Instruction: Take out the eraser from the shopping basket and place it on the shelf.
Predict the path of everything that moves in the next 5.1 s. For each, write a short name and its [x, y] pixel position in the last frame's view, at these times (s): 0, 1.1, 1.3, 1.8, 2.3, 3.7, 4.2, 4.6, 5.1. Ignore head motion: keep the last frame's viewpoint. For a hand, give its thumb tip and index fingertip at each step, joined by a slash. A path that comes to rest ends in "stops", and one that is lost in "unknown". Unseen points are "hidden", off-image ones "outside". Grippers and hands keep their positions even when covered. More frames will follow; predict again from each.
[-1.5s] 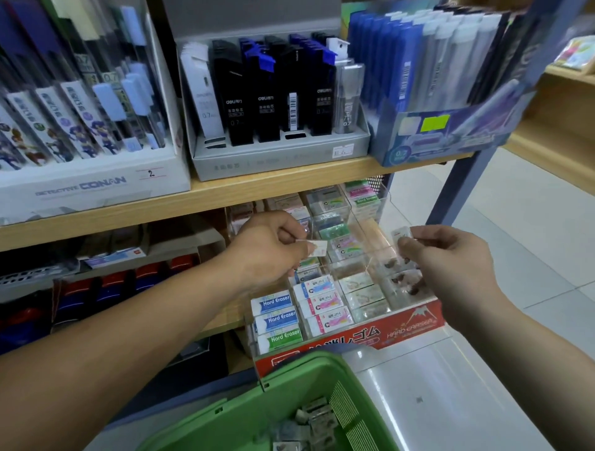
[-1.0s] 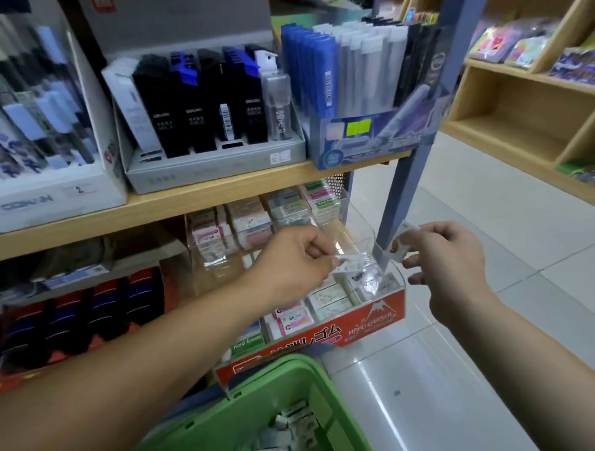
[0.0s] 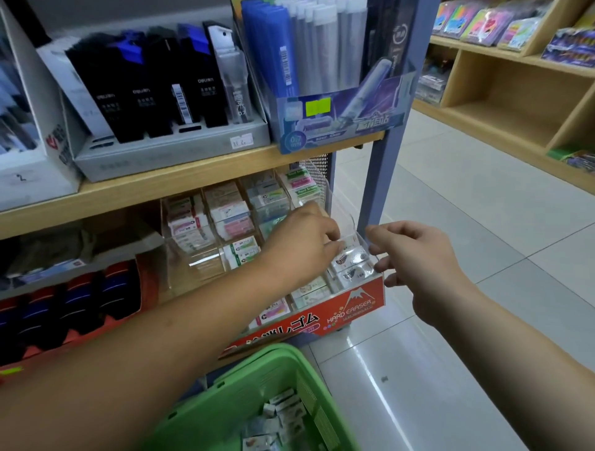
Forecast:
pink Hard Eraser: hidden hidden hidden hidden hidden hidden [198, 409] [188, 445] [192, 353]
white and green eraser: hidden hidden hidden hidden hidden hidden [154, 412] [141, 437] [155, 405]
clear eraser with blue label: hidden hidden hidden hidden hidden [182, 435] [157, 392] [157, 414] [167, 364]
white and green eraser: hidden hidden hidden hidden hidden hidden [209, 387] [215, 405] [192, 413]
small bunch of wrapped erasers: hidden hidden hidden hidden hidden [204, 410] [242, 393] [252, 407] [222, 433]
left hand: [344, 241]/[339, 237] outside outside outside outside [174, 445]/[195, 388] [160, 394]/[179, 382] [155, 405]/[169, 408] [154, 368]/[175, 367]
right hand: [373, 224]/[371, 239] outside outside outside outside [160, 421]/[183, 376] [202, 385]/[224, 352] [204, 400]/[223, 368] [174, 401]/[177, 377]

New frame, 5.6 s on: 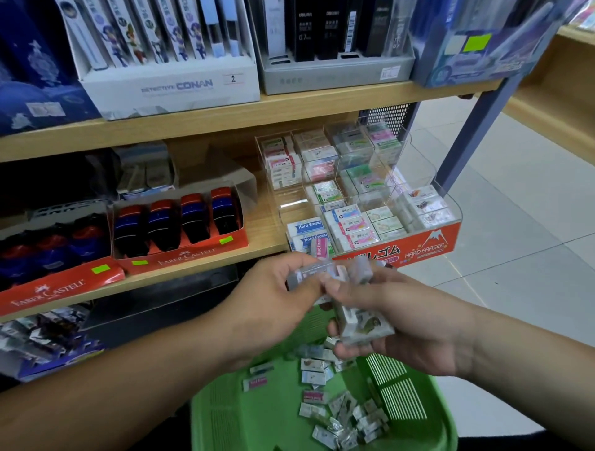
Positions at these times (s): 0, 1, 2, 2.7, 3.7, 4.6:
white and green eraser: hidden hidden [311, 230] [320, 204] hidden hidden
clear eraser with blue label: [311, 274] [370, 207] [348, 197] [399, 167] [394, 144] [384, 154]
white and green eraser: [357, 273] [399, 245] [381, 239] hidden [408, 203] [426, 186]
small bunch of wrapped erasers: [363, 316] [409, 243] [390, 238] [423, 206] [417, 199] [432, 193]
left hand: [328, 271]/[339, 277] [323, 224]/[305, 245] [309, 213]/[321, 218] [319, 212]/[318, 207] [349, 168]/[358, 162] [362, 161]/[361, 167]
right hand: [322, 286]/[316, 284] [371, 204]/[373, 209] [355, 201]/[356, 205] [402, 173]/[403, 180] [397, 165]/[392, 169] [420, 142]/[416, 156]

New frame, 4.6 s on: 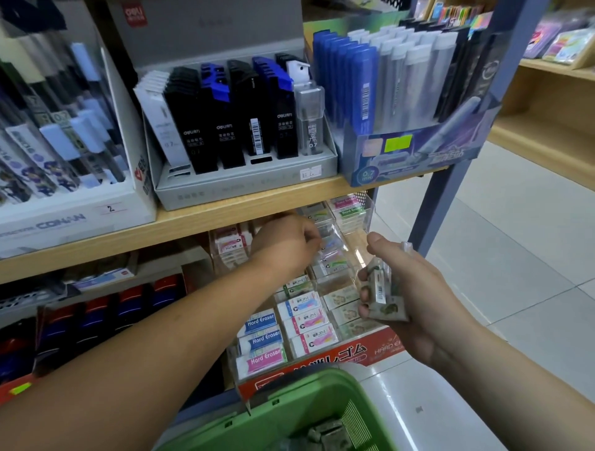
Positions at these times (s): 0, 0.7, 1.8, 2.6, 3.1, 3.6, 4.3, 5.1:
clear eraser with blue label: [329, 245] [328, 262] [328, 262] [328, 262] [328, 262] hidden hidden hidden
white and green eraser: [379, 285] [376, 297] [317, 269] [307, 260] [275, 260] hidden hidden [266, 275]
small bunch of wrapped erasers: [387, 294] [387, 300] [374, 314] [407, 303] [373, 301] [352, 300] [347, 308] [341, 330]
pink Hard Eraser: hidden hidden hidden hidden hidden [337, 282] [320, 269] [265, 335]
clear eraser with pink label: hidden hidden hidden hidden hidden [345, 266] [336, 270] [319, 287]
left hand: [321, 236]/[321, 243] [330, 256]/[325, 248] [318, 281]/[322, 260] [306, 265]/[298, 248] [269, 257]/[272, 247] [292, 257]/[301, 244] [311, 247]/[305, 259] [263, 344]/[264, 325]
right hand: [366, 234]/[366, 247] [372, 232]/[351, 254] [337, 264]/[341, 269] [377, 253]/[378, 249] [343, 258]/[349, 256] [339, 251]/[315, 258] [318, 249]/[302, 267] [292, 276]/[300, 286]

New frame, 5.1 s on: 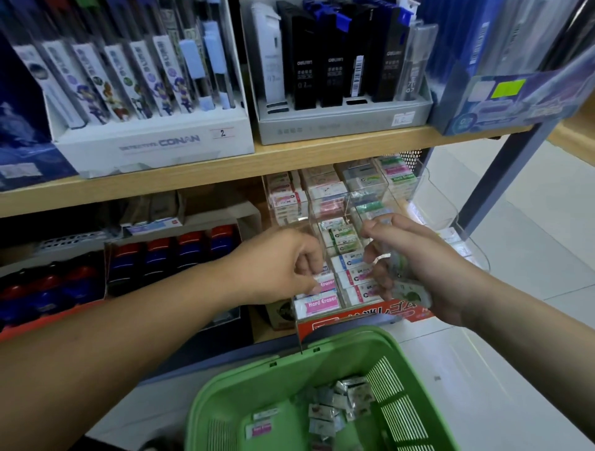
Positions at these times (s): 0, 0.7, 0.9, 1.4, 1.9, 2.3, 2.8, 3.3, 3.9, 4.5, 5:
small bunch of wrapped erasers: [404, 279] [394, 281] [396, 280] [416, 252] [424, 240] [420, 239] [494, 243] [481, 239] hidden hidden hidden
clear eraser with pink label: [388, 237] [373, 249] [380, 253] [364, 217] [379, 206] hidden hidden hidden hidden hidden hidden
left hand: [322, 289]/[323, 273] [361, 248]/[371, 224] [372, 259]/[377, 242] [350, 224]/[359, 204] [365, 201]/[372, 196] [393, 195]/[404, 193] [419, 223]/[420, 201] [423, 204]/[418, 196] [412, 215]/[418, 215] [380, 207]/[380, 197] [379, 223]/[379, 217]
right hand: [361, 225]/[361, 238] [358, 241]/[339, 254] [360, 236]/[340, 246] [414, 243]/[387, 196] [411, 206]/[396, 211] [412, 218]/[396, 201] [498, 204]/[482, 205] [474, 229]/[470, 208] [480, 220]/[482, 211] [444, 212]/[436, 202] [428, 228]/[419, 217]

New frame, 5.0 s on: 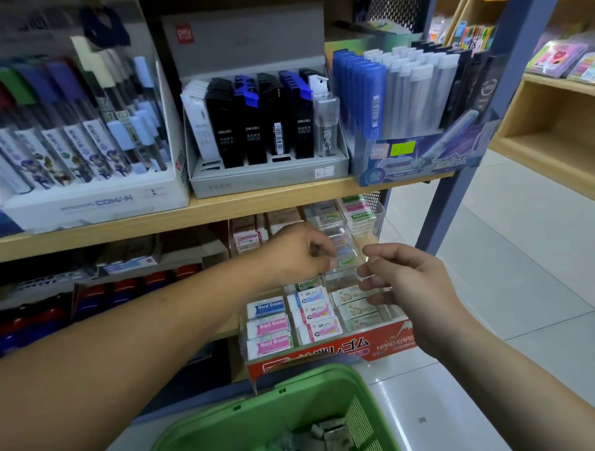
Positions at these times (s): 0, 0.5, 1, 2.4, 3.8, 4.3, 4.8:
handful of white erasers: hidden hidden hidden outside [318, 315] [320, 315] [326, 286]
white and pink eraser: hidden hidden hidden hidden [277, 326] [301, 333] [297, 314]
left hand: [333, 260]/[335, 254] outside outside outside [281, 345]/[291, 317] [295, 326]/[300, 323] [294, 316]/[315, 283]
right hand: [371, 267]/[363, 256] outside outside outside [300, 305]/[300, 314] [305, 302]/[309, 305] [311, 262]/[320, 264]

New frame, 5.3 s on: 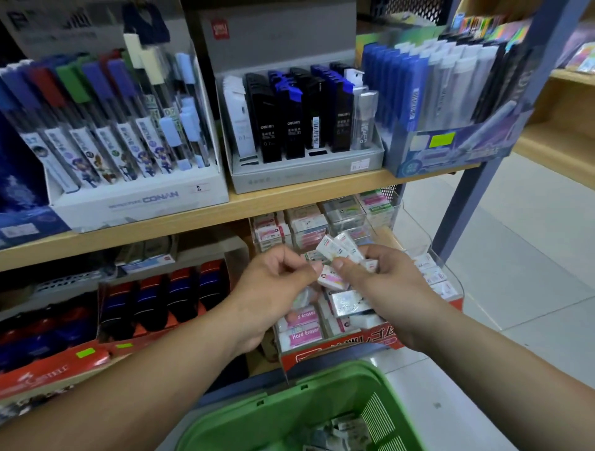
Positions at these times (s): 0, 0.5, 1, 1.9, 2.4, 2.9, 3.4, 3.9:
handful of white erasers: [350, 279] [357, 273] [379, 263] [358, 283] [359, 281] [388, 287] [411, 280] [420, 274]
white and pink eraser: [331, 277] [334, 272] [315, 249] hidden hidden hidden hidden hidden
clear eraser with green label: [303, 298] hidden hidden [334, 274] [335, 269] [357, 265] [381, 279] [363, 252]
green Hard Eraser: hidden [291, 267] hidden hidden [320, 273] [331, 274] [340, 273] hidden
left hand: [322, 266]/[312, 270] [322, 281]/[325, 260] [308, 249]/[312, 243] [334, 247]/[335, 263] [346, 248]/[350, 255] [351, 237]/[345, 254] [371, 287]/[374, 270] [346, 248]/[353, 244]
right hand: [335, 258]/[334, 260] [345, 251]/[344, 252] [369, 239]/[367, 250] [341, 258]/[341, 264] [344, 251]/[349, 256] [366, 267]/[366, 265] [393, 259]/[397, 258] [406, 250]/[411, 254]

